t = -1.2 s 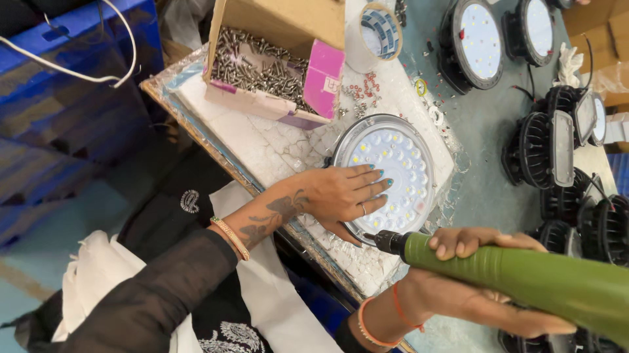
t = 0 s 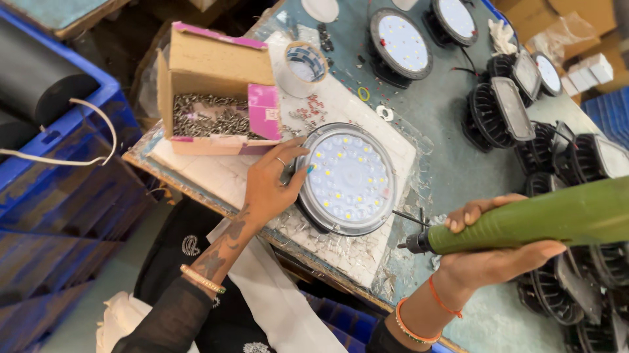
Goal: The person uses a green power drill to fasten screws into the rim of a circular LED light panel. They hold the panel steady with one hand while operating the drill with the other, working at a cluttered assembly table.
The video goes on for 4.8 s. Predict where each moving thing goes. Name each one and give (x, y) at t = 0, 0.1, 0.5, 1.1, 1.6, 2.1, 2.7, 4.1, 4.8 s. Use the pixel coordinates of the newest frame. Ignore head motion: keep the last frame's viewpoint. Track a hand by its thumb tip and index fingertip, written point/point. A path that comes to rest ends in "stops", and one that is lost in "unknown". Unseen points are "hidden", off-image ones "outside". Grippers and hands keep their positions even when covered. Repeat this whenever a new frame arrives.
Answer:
green power drill: (541, 221) (550, 219) (565, 196) (529, 175) (522, 174) (520, 171) (503, 157) (493, 159) (513, 144)
left hand: (301, 167)/(304, 151) (302, 170)/(307, 150) (319, 165)/(301, 133) (311, 159)/(303, 135) (312, 160)/(304, 135) (312, 159)/(304, 135) (310, 160)/(303, 137) (307, 155)/(304, 132) (302, 157)/(299, 134)
right hand: (561, 265)/(494, 215) (573, 264)/(499, 214) (551, 235)/(489, 193) (534, 219)/(477, 185) (529, 220)/(473, 186) (525, 219)/(472, 184) (509, 218)/(472, 191) (516, 242)/(477, 201) (509, 226)/(466, 193)

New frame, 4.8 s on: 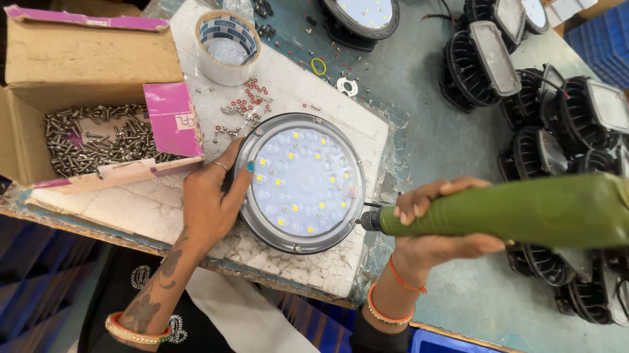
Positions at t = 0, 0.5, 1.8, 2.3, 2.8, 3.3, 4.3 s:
green power drill: (511, 211) (512, 219) (512, 225) outside hidden hidden hidden
round LED light panel with clear cover: (301, 183) (301, 183) (301, 185) (305, 189) (302, 190) (304, 192) (317, 210)
left hand: (248, 169)/(241, 139) (249, 167)/(242, 137) (249, 167)/(242, 138) (251, 170)/(244, 142) (241, 168)/(243, 142) (249, 173)/(246, 143) (239, 217)/(260, 190)
right hand: (502, 251)/(449, 195) (496, 247)/(447, 192) (499, 247)/(447, 193) (480, 206)/(470, 161) (355, 192)/(343, 192) (351, 197)/(344, 189) (380, 239)/(365, 202)

